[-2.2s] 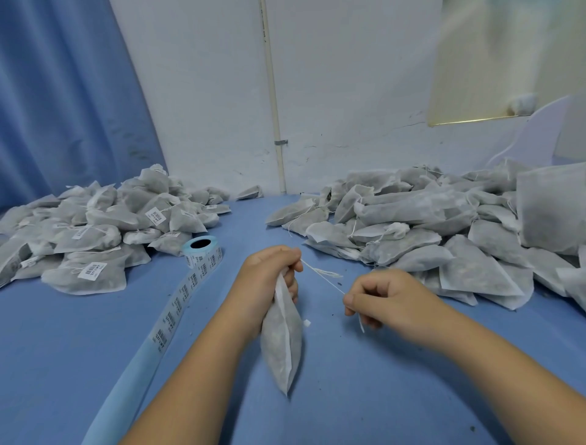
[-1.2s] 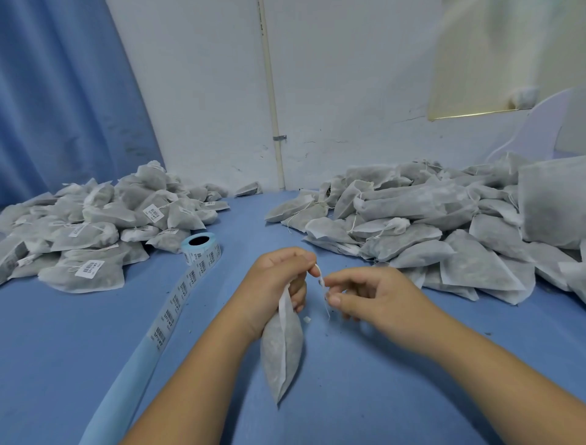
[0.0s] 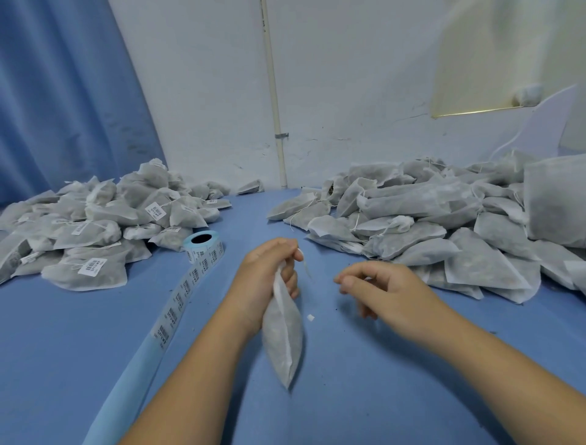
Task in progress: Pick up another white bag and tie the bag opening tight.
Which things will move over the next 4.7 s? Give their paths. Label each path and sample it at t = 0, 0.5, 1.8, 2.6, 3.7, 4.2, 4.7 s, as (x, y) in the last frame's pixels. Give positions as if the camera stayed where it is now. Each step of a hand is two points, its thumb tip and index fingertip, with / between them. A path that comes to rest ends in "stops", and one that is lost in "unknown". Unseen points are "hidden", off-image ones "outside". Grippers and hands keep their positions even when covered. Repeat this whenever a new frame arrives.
white drawstring bag: (282, 330) (308, 254) (309, 252) (298, 250) stops
white drawstring bag: hidden hidden (404, 177) (333, 280) (362, 300) (338, 300) (350, 301)
left hand: (295, 243)/(299, 261) (272, 236)/(273, 228) (314, 267)/(323, 251) (338, 270)/(338, 237) (374, 278)/(368, 245) (347, 258)/(341, 258) (377, 282)/(364, 264)
right hand: (336, 280)/(333, 283) (298, 255)/(308, 262) (430, 148)/(454, 151) (358, 247)/(349, 259) (364, 244)/(356, 234) (353, 260)/(353, 263) (396, 245)/(388, 268)

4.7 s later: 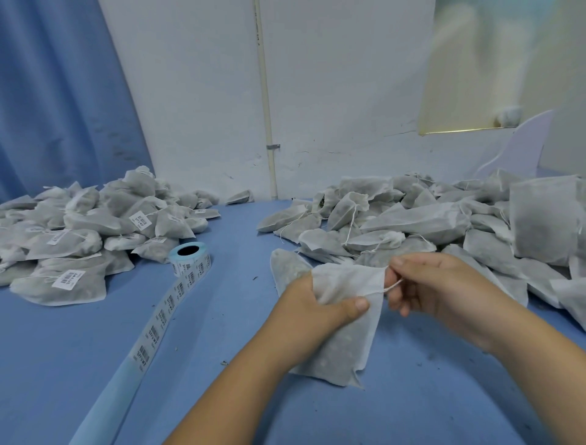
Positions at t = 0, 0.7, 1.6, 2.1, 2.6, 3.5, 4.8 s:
white drawstring bag: (343, 321) (331, 307) (282, 360) (347, 371) (325, 348) (324, 364) (316, 373)
left hand: (371, 301)/(357, 282) (363, 318)/(344, 297) (371, 320)/(392, 298) (387, 305)/(380, 328) (343, 263)/(366, 263) (361, 283)/(376, 309) (365, 306)/(364, 332)
right hand: (390, 263)/(382, 287) (374, 272)/(413, 283) (417, 244)/(413, 268) (410, 248)/(405, 266) (359, 280)/(366, 288) (379, 267)/(376, 259) (366, 317)/(359, 318)

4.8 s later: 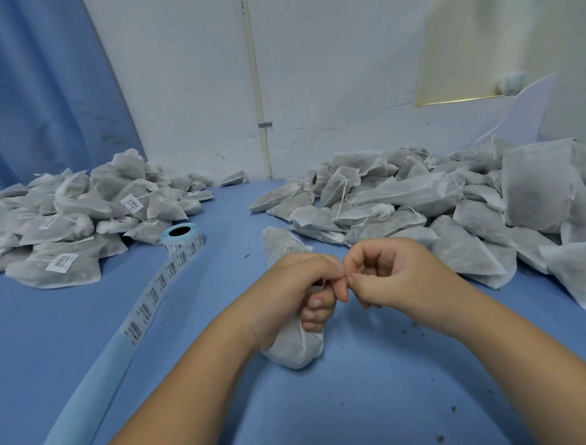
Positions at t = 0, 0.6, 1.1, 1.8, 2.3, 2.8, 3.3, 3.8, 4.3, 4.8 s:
white drawstring bag: (296, 339) (287, 334) (287, 337) (292, 339) (293, 344) (293, 346) (289, 341) (287, 339) (286, 338) (268, 331)
left hand: (344, 274)/(342, 299) (341, 274)/(346, 292) (346, 265)/(347, 281) (342, 254)/(335, 280) (348, 274)/(342, 290) (349, 281)/(349, 279) (349, 282)/(349, 289) (349, 274)/(347, 281) (342, 270)/(342, 282) (313, 267)/(313, 277)
right hand: (346, 284)/(340, 287) (353, 290)/(346, 292) (354, 287)/(353, 291) (336, 270)/(331, 267) (344, 277)/(340, 284) (348, 285)/(347, 292) (344, 275)/(344, 281) (341, 276)/(342, 281) (346, 276)/(346, 284) (372, 266)/(375, 272)

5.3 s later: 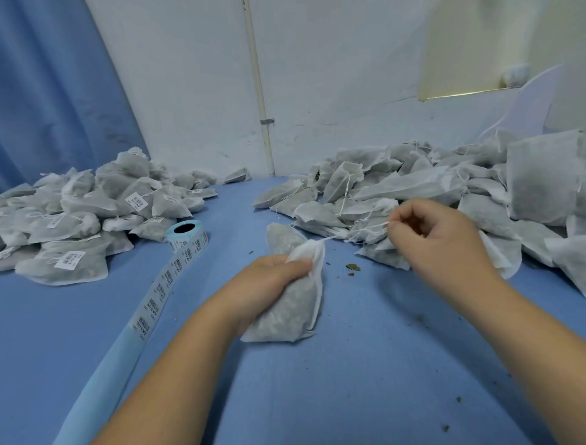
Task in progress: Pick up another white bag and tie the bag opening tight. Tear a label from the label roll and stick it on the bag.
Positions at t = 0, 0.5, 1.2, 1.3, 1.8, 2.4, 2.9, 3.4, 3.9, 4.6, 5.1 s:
white drawstring bag: (291, 298) (316, 284) (275, 281) (243, 284) (67, 323) (50, 285) (94, 298) (122, 296) (146, 292) (143, 293) (99, 296)
white barcode label: hidden hidden hidden hidden (105, 335) (105, 335) (105, 335) hidden hidden (134, 323) (149, 308)
left hand: (312, 262)/(313, 281) (304, 232)/(317, 240) (276, 277)/(287, 263) (239, 281)/(243, 265) (50, 324)/(50, 284) (44, 306)/(68, 305) (90, 317)/(90, 338) (118, 327)/(119, 337) (132, 319)/(142, 324) (131, 317)/(137, 324) (93, 319)/(92, 334)
right hand: (390, 228)/(388, 234) (336, 283)/(337, 286) (309, 289)/(285, 280) (289, 293)/(267, 291) (154, 302)/(143, 297) (116, 354)/(126, 326) (111, 353)/(117, 321) (126, 337)/(122, 329) (142, 324)/(142, 330) (151, 324)/(153, 332) (179, 303)/(184, 310)

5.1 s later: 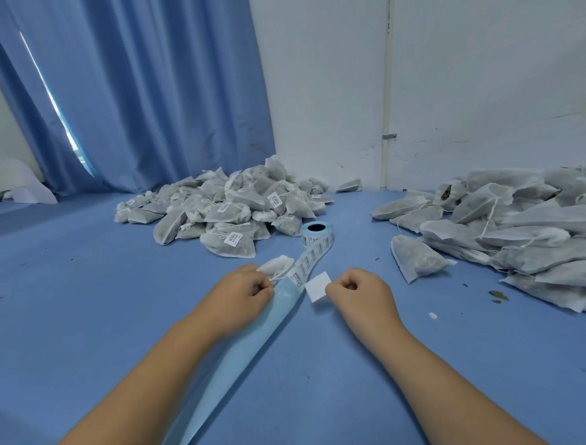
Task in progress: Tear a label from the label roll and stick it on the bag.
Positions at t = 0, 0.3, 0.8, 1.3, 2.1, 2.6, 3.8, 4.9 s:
white drawstring bag: (275, 270) (254, 257) (402, 254) (444, 276) (450, 282) (453, 273) (469, 304) (452, 308)
white barcode label: (318, 287) (350, 272) (485, 256) (516, 244) (494, 260) hidden (481, 276) (470, 282)
left hand: (268, 287)/(269, 298) (257, 257)/(259, 271) (401, 252)/(425, 244) (457, 272)/(454, 255) (449, 274)/(445, 239) (473, 275)/(470, 246) (481, 254)/(480, 267) (470, 251)/(470, 274)
right hand: (332, 289)/(339, 296) (365, 278)/(369, 286) (499, 268)/(502, 276) (532, 258)/(527, 266) (503, 274)/(511, 283) (474, 284)/(485, 288) (475, 265)/(479, 269) (460, 285)/(453, 275)

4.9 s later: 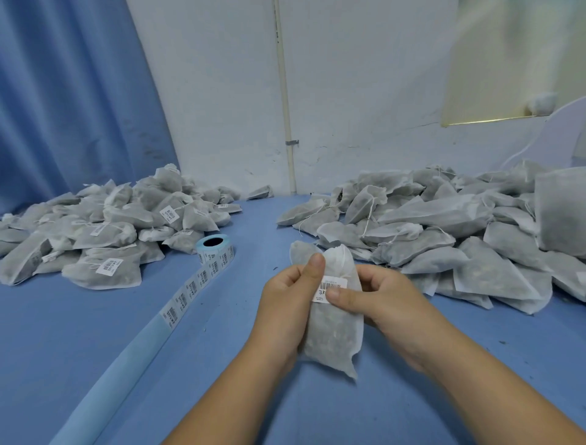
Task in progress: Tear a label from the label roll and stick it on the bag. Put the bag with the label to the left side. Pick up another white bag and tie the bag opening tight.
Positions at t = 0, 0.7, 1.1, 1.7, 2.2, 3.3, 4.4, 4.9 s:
white drawstring bag: (333, 312) (298, 293) (232, 256) (116, 193) (98, 194) stops
white drawstring bag: (341, 234) (341, 234) (341, 234) (341, 234) (341, 234) (333, 233) (340, 223) (325, 268)
white barcode label: (330, 290) (291, 271) (208, 232) hidden hidden hidden hidden hidden
left hand: (328, 258)/(337, 278) (282, 270)/(292, 271) (195, 281)/(206, 275) (100, 214)/(106, 212) (140, 220)/(145, 212) (295, 279)/(306, 269) (309, 253)/(306, 234) (331, 257)/(338, 268)
right hand: (327, 292)/(322, 282) (288, 313)/(290, 295) (222, 264)/(229, 263) (171, 251)/(171, 250) (221, 266)/(217, 271) (321, 241)/(335, 223) (328, 241)/(340, 214) (326, 298)/(324, 261)

